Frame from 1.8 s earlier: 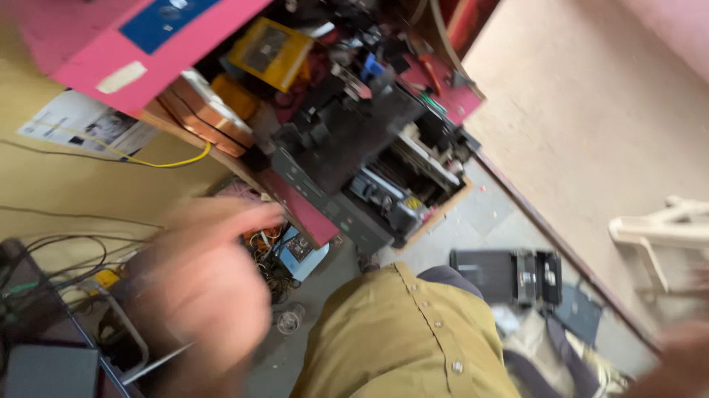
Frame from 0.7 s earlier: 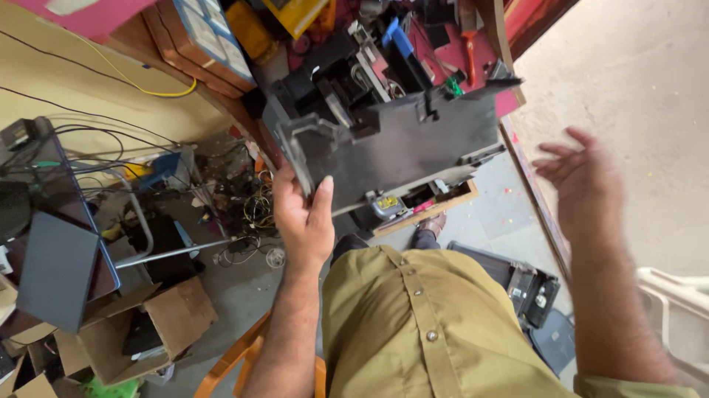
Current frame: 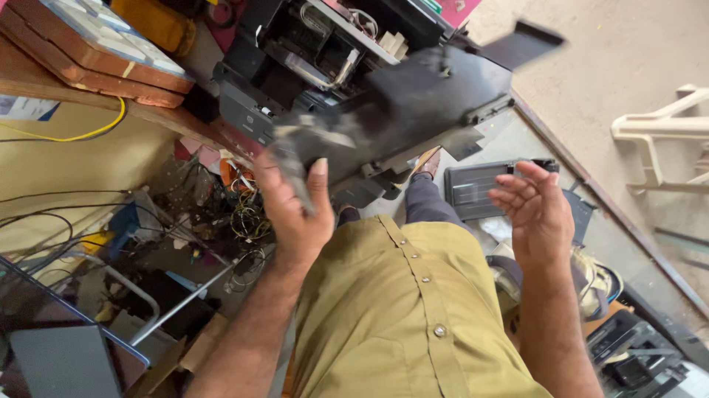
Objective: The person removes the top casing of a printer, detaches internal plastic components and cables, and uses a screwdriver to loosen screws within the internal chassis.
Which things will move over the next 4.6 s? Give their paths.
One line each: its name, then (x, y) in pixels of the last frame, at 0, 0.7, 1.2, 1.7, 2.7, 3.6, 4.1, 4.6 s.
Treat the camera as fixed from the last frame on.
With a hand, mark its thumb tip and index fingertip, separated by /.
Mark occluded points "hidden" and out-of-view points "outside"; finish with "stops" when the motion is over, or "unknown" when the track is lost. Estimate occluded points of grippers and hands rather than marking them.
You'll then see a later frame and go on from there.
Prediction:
black plastic printer side cover: (408, 111) (579, 186) (627, 182) (613, 162) (603, 209) (573, 202) (598, 183) (609, 185)
long black printer module with yellow label: (399, 138) (399, 138) (399, 138) (399, 138) (389, 113) (394, 114) (428, 114) (428, 114)
left hand: (325, 169)/(294, 146) (489, 216)/(511, 212) (436, 179)/(442, 159) (416, 197)/(406, 167) (393, 131)/(413, 103) (389, 137)/(410, 93) (465, 202)/(471, 128) (489, 225)/(474, 163)
right hand: (554, 181)/(519, 172) (600, 182)/(585, 170) (635, 177)/(634, 172) (610, 159)/(612, 161) (606, 209)/(611, 209) (573, 197)/(576, 200) (579, 202)/(581, 186) (557, 228)/(564, 203)

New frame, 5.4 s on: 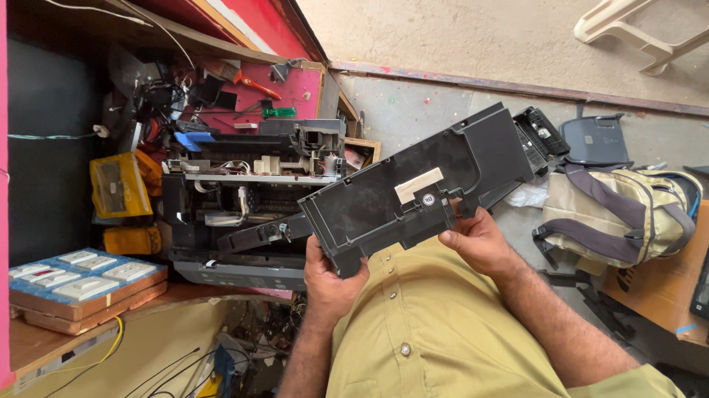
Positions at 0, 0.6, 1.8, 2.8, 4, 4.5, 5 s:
black plastic printer side cover: (419, 188) (414, 182) (372, 155) (343, 158) (414, 176) (389, 178) (385, 170)
right hand: (443, 236)/(433, 208) (439, 226)/(435, 215) (371, 192)/(397, 128) (370, 191)/(383, 150) (415, 180)/(410, 173) (391, 185)/(389, 174) (386, 170)/(383, 165)

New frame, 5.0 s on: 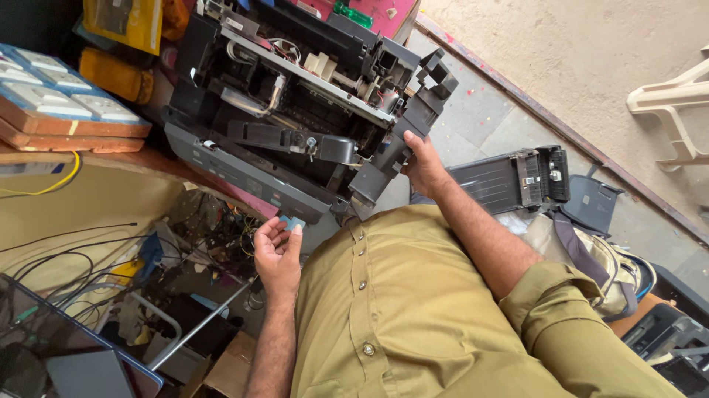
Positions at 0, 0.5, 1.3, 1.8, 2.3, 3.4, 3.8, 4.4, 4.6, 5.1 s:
black plastic printer side cover: (404, 133) (397, 131) (369, 163) (376, 160) (390, 157) (389, 149) (391, 142) (393, 145) (393, 142) (400, 150)
opened black printer chassis: (294, 111) (294, 111) (294, 111) (274, 110) (270, 122) (273, 120) (273, 122) (284, 119) (287, 119) (292, 131)
left hand: (298, 229)/(279, 219) (293, 226)/(276, 217) (267, 213)/(261, 210) (286, 208)/(279, 200) (299, 209)/(291, 197) (298, 212)/(290, 204) (293, 201)/(283, 196) (306, 196)/(281, 197) (306, 198)/(280, 199) (312, 207)/(284, 206)
right hand: (408, 135)/(403, 124) (396, 138)/(401, 125) (361, 179)/(379, 155) (372, 172)/(387, 149) (391, 164)/(401, 149) (391, 158)/(400, 135) (390, 151)/(393, 130) (391, 151)/(398, 129) (392, 154)/(397, 132) (395, 162)/(412, 142)

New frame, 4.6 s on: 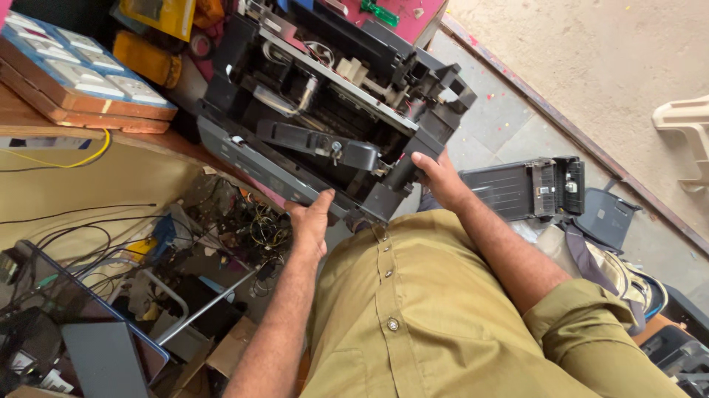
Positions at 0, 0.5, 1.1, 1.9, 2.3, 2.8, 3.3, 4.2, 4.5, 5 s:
black plastic printer side cover: (418, 145) (423, 153) (413, 144) (419, 149) (414, 149) (404, 151) (400, 156) stops
opened black printer chassis: (323, 113) (326, 126) (319, 121) (316, 128) (307, 114) (294, 116) stops
left hand: (329, 192)/(301, 192) (334, 202)/(304, 199) (339, 200)/(307, 199) (324, 191)/(265, 188) (396, 136)/(393, 123) (389, 112)/(371, 114) (373, 109)/(367, 94) (360, 100)/(362, 104) (349, 93)/(366, 96) (341, 88)/(352, 97)
right hand: (417, 157)/(422, 136) (419, 165)/(434, 147) (416, 155)/(437, 138) (425, 161)/(430, 142) (418, 163)/(424, 143) (405, 166)/(418, 144) (401, 168)/(417, 146) (400, 166)/(418, 143) (396, 166)/(414, 142) (396, 174)/(419, 137)

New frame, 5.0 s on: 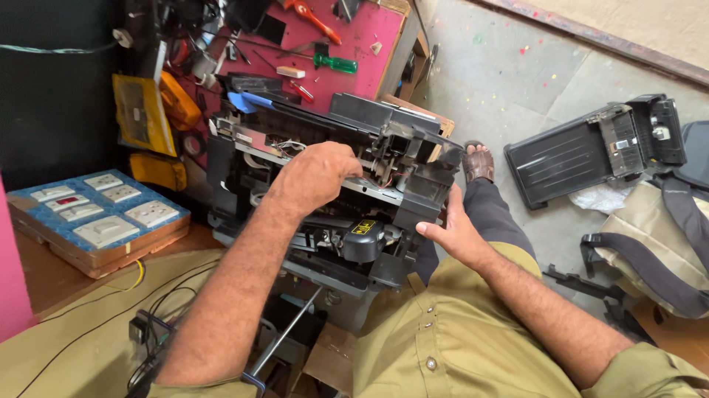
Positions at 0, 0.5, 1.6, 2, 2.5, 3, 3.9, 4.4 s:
left hand: (341, 172)/(354, 176) (335, 184)/(344, 184) (336, 197)/(352, 180) (332, 196)/(348, 179) (336, 195)/(345, 192) (339, 197)/(351, 188) (342, 200)/(352, 190) (344, 210)/(357, 173)

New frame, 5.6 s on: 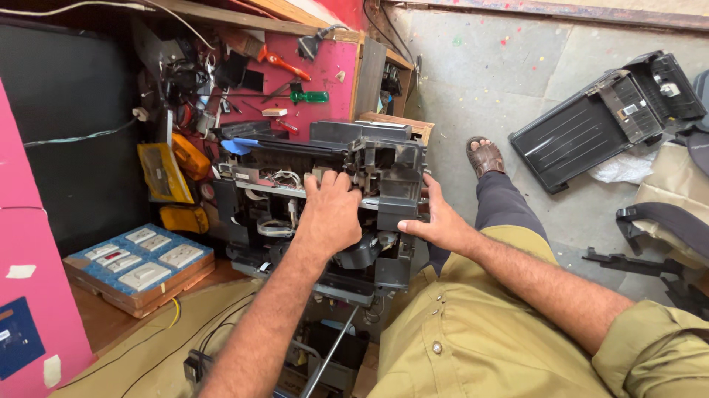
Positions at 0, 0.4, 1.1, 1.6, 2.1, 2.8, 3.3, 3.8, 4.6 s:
black plastic printer side cover: (399, 207) (394, 202) (421, 177) (433, 176) (429, 176) (425, 174) (421, 173) stops
opened black printer chassis: (312, 208) (312, 208) (312, 208) (335, 218) (334, 223) (325, 221) (323, 224) (317, 231) (321, 232)
left hand: (348, 216)/(353, 203) (343, 219)/(345, 186) (354, 298)/(334, 278) (377, 272)/(368, 261) (375, 267)/(364, 252) (369, 268)/(358, 253) (365, 267)/(357, 254) stops
right hand: (402, 225)/(423, 172) (399, 219)/(427, 166) (425, 192)/(442, 155) (437, 203)/(456, 162) (432, 211)/(426, 201) (430, 216)/(427, 190) (427, 228)/(429, 190) (414, 239)/(416, 219) (414, 238)/(418, 216)

